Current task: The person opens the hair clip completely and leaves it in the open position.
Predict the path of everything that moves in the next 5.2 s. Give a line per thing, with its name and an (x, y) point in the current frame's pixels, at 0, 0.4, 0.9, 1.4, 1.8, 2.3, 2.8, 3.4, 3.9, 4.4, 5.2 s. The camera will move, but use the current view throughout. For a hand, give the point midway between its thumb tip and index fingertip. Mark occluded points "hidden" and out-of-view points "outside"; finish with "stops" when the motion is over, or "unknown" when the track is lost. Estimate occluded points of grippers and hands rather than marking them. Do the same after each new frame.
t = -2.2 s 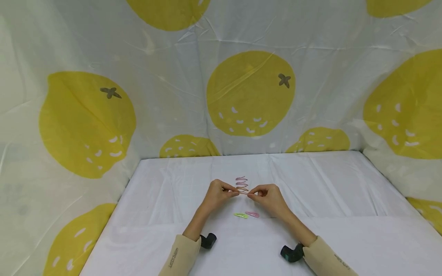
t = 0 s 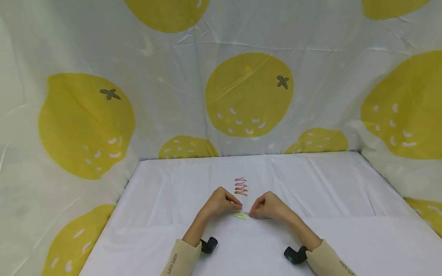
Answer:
pink hair clip: (249, 214) (247, 206) (246, 202) (245, 203) (245, 201) stops
left hand: (237, 208) (240, 207) (242, 204) (240, 207) (238, 203) (237, 198) stops
right hand: (247, 215) (245, 209) (243, 205) stops

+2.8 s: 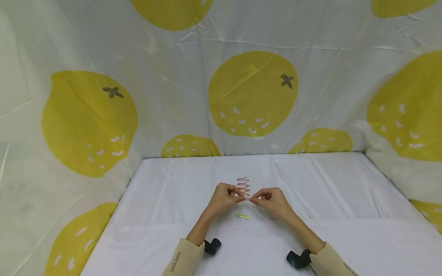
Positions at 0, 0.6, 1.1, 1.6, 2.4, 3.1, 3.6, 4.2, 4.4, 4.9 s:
left hand: (240, 200) (241, 199) (239, 200) (238, 200) (238, 200) (235, 196) (233, 195) (233, 210) (234, 214) (236, 216)
right hand: (246, 201) (249, 201) (246, 201) (246, 201) (248, 203) (245, 200) (243, 199) (245, 210) (242, 218) (242, 215)

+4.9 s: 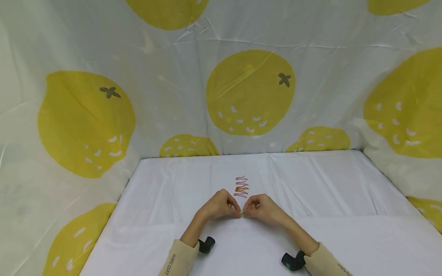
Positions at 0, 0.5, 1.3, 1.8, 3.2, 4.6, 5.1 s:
lime green hair clip: (242, 213) (242, 204) (241, 199) (243, 196) stops
left hand: (235, 215) (237, 210) (237, 197) (234, 194) stops
right hand: (240, 213) (240, 204) (239, 206) (243, 201) stops

